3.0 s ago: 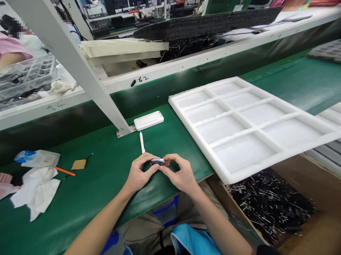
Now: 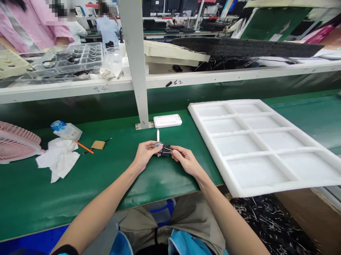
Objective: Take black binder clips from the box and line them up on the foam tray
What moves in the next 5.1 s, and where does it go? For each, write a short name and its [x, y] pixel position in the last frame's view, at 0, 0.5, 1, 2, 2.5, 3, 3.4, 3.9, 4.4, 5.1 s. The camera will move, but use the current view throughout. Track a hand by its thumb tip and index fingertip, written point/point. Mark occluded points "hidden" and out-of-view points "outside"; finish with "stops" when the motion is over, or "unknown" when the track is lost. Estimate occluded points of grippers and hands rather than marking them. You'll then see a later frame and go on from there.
small dark watch-like casing: [159, 148] [165, 146] [176, 152] [172, 154] [171, 155] [169, 151] [168, 150] [167, 152] [166, 151] [169, 152]
black binder clip: [166, 151] [168, 151] [174, 159] [165, 154] [163, 155] [162, 151] [160, 149] [159, 151] [157, 151] [161, 152]
black binder clip: hidden hidden hidden [179, 143] [174, 145] [172, 145] [177, 146] [174, 153] [173, 152] [176, 152]
left hand: [165, 146]/[163, 144] [169, 144]/[167, 137] [180, 155]/[177, 145] [174, 158]/[172, 151] [174, 158]/[172, 152] [172, 155]/[170, 149] [170, 153]/[170, 147] [170, 154]/[171, 148] [169, 154]/[170, 147] [173, 154]/[172, 147]
right hand: [174, 150]/[168, 148] [230, 234]/[212, 219] [235, 196]/[235, 196] [189, 135]/[186, 140] [182, 138]/[180, 143] [178, 143]/[177, 147] [184, 145]/[182, 153] [181, 149]/[179, 156] [179, 148]/[178, 155] [254, 114]/[252, 112]

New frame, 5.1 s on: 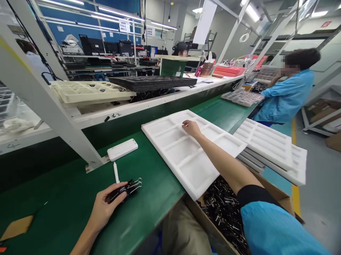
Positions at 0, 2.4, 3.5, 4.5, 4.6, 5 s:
small dark watch-like casing: [124, 191] hidden [129, 197] [192, 113] stops
black binder clip: [114, 196] hidden [120, 202] [190, 112] stops
black binder clip: [131, 187] hidden [137, 192] [195, 115] stops
right hand: [184, 126]/[183, 124] [291, 168]/[252, 157] [182, 193]/[180, 178] [193, 115]/[193, 113] stops

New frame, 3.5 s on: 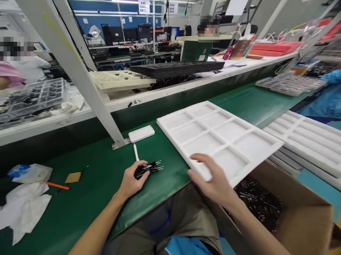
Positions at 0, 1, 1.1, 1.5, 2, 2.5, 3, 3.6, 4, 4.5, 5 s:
small dark watch-like casing: [147, 169] [214, 102] [214, 101] [213, 102] [209, 107] stops
black binder clip: [140, 172] [211, 100] [211, 99] [209, 101] [206, 105] stops
black binder clip: [153, 167] [217, 103] [217, 102] [215, 103] [212, 108] stops
left hand: [148, 171]/[146, 163] [133, 154]/[129, 151] [132, 153]/[128, 152] [132, 153]/[129, 152] [126, 154]/[130, 162] [108, 153]/[111, 157] [119, 142]/[114, 144] [115, 142]/[115, 144] [113, 142]/[114, 144] [109, 142]/[111, 141] [108, 142]/[109, 142]
right hand: [194, 170]/[193, 157] [214, 104]/[215, 101] [213, 104]/[215, 101] [212, 104]/[216, 99] [144, 136]/[149, 140] [111, 155]/[118, 161] [121, 143]/[128, 150] [126, 137]/[130, 146] stops

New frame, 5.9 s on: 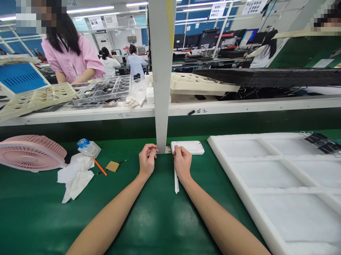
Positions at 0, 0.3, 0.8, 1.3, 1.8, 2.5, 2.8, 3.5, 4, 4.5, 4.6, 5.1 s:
left hand: [156, 148]/[157, 148] [160, 148]/[155, 145] [161, 147]/[156, 143] [159, 146]/[158, 145] [156, 145]/[155, 140] [156, 145]/[157, 140] [156, 145]/[156, 141] [157, 145]/[158, 145] [159, 146]/[158, 143] [160, 146]/[157, 142] [160, 146]/[156, 142] [159, 146]/[157, 145]

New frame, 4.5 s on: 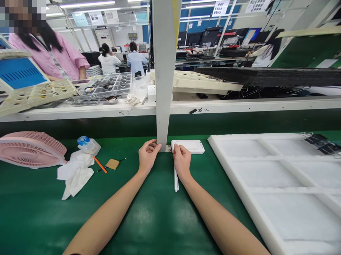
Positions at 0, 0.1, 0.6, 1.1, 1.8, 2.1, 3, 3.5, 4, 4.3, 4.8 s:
left hand: [161, 144]/[157, 140] [160, 144]/[157, 141] [159, 144]/[158, 143] [159, 143]/[158, 141] [160, 143]/[158, 143] [159, 143]/[157, 141] [159, 142]/[158, 139] [159, 140]/[157, 137] [160, 141]/[158, 140] [159, 141]/[158, 138] [159, 137]/[158, 135]

